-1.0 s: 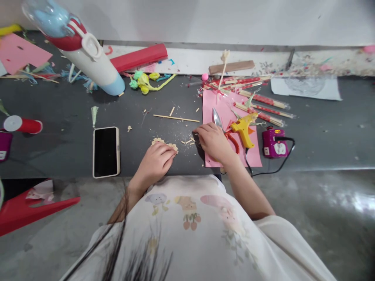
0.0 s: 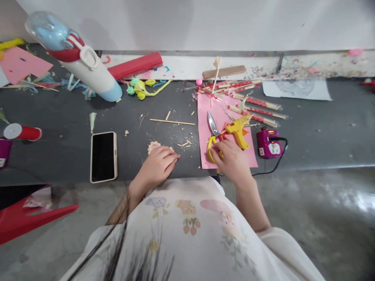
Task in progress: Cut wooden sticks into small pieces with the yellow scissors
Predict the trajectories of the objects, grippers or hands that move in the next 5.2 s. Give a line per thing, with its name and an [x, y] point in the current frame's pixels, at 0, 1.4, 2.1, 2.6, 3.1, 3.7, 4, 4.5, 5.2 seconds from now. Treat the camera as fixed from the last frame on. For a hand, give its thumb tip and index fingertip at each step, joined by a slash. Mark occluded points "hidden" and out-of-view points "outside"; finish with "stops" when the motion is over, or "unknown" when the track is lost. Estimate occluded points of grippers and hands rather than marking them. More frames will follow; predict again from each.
scissors with yellow and red handles: [216, 134] [219, 142] [243, 156] [247, 156] [238, 152] [232, 151] [232, 152] [233, 152] [235, 157]
long thin wooden stick: [172, 122] [172, 122] [172, 122] [172, 122] [172, 122] [172, 122] [172, 122] [172, 122] [192, 124]
left hand: [176, 161]/[180, 158] [188, 181]/[191, 178] [197, 164]/[199, 162] [202, 161]/[202, 159] [197, 160]/[197, 158] [194, 158]/[195, 158] [190, 127]/[188, 129] [187, 122]/[186, 124] [191, 128]/[190, 127]
right hand: [212, 148]/[212, 151] [220, 150]/[222, 137] [237, 169]/[241, 154] [240, 174]/[241, 159] [232, 170]/[233, 156] [228, 166]/[229, 155] [226, 168]/[228, 156] [228, 169]/[229, 157] [222, 166]/[227, 153]

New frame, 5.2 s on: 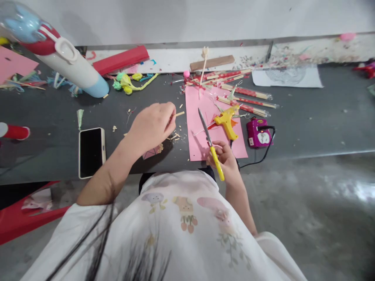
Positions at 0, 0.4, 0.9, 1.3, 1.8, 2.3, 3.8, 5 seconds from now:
scissors with yellow and red handles: [210, 144] [207, 145] [198, 149] [192, 148] [191, 149] [190, 150] stops
long thin wooden stick: [175, 116] [170, 132] [171, 132] [172, 131] [169, 132] [168, 133] [170, 138] [169, 139]
left hand: [172, 119]/[173, 118] [175, 131]/[175, 132] [174, 131]/[177, 136] [174, 132]/[177, 136] [172, 132]/[169, 143] [171, 133]/[167, 144] [175, 139]/[174, 143] [173, 138]/[166, 154]
right hand: [207, 157]/[213, 144] [198, 159]/[204, 140] [190, 174]/[196, 140] [185, 173]/[192, 141] [185, 171]/[191, 141] [186, 162]/[189, 143] [183, 160]/[192, 145] [182, 170]/[190, 143]

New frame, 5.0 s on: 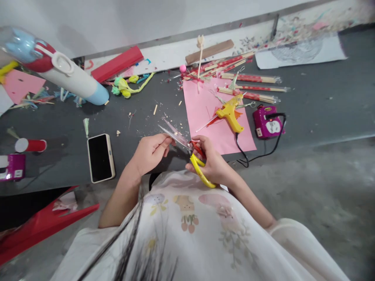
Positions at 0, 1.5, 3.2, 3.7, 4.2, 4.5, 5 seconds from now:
scissors with yellow and red handles: [190, 150] [188, 125] [187, 116] [186, 117] [182, 118] [186, 130] [182, 133]
long thin wooden stick: [168, 139] [154, 116] hidden hidden [148, 118] [133, 131] [130, 145]
left hand: [171, 138]/[167, 154] [182, 133]/[180, 124] [217, 144]/[214, 135] [217, 145]/[215, 138] [212, 143]/[213, 137] [171, 125]/[175, 113] [166, 124]/[167, 118]
right hand: [185, 169]/[191, 140] [183, 141]/[195, 134] unknown

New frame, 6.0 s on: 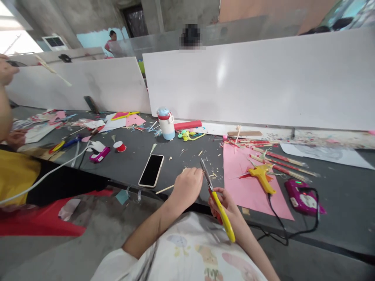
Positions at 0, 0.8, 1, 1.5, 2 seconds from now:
scissors with yellow and red handles: [212, 189] [200, 210] [199, 207] [199, 198] [200, 194]
long thin wooden stick: [172, 187] [155, 214] [155, 213] [156, 201] [158, 196]
left hand: [201, 176]/[201, 178] [189, 194]/[189, 196] [188, 193]/[189, 196] [189, 183]/[189, 187] [189, 179]/[190, 183]
right hand: [210, 200]/[214, 192] [195, 228]/[199, 222] [194, 227]/[198, 222] [198, 215]/[199, 211] [196, 211]/[200, 207]

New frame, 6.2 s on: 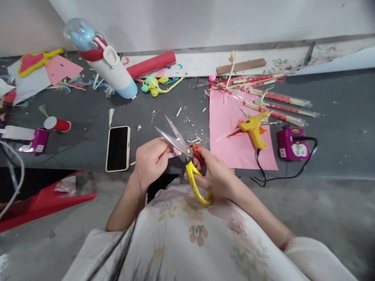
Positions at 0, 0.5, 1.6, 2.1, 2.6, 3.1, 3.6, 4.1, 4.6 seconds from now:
long thin wooden stick: [170, 144] [169, 144] [176, 139] [176, 137] [175, 141] [174, 138] [178, 141] stops
left hand: [168, 145]/[174, 153] [168, 144]/[174, 151] [183, 139]/[179, 150] [182, 138]/[178, 149] [182, 144]/[178, 156] [181, 138]/[182, 145] [176, 140]/[179, 150] stops
right hand: [186, 176]/[196, 164] [187, 174]/[195, 165] [190, 170]/[198, 165] [189, 169]/[196, 162] [188, 170]/[197, 161] [189, 166]/[197, 160] [187, 168]/[195, 154] [189, 168]/[196, 160] [188, 169]/[196, 160]

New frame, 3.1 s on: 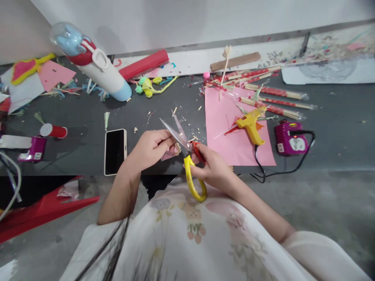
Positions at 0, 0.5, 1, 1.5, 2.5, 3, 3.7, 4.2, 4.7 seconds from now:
scissors with yellow and red handles: [187, 149] [189, 150] [188, 150] [189, 151] [190, 147] [191, 150] [193, 146] [196, 140] [195, 141]
long thin wooden stick: [169, 140] [173, 142] [173, 143] [172, 141] [172, 132] [176, 140] [175, 133] [174, 129] [174, 129]
left hand: [175, 140]/[178, 146] [171, 142]/[174, 152] [172, 142]/[175, 152] [172, 141]/[174, 152] [174, 136]/[176, 135] [174, 141]/[182, 144] [176, 136]/[181, 138] [178, 130]/[180, 126] [176, 128]/[180, 127]
right hand: [186, 167]/[194, 161] [184, 169]/[191, 155] [186, 169]/[193, 160] [185, 170]/[193, 161] [188, 164]/[195, 161] [185, 169]/[193, 159] [190, 163]/[196, 160] [190, 155]/[193, 153] [189, 154]/[192, 154]

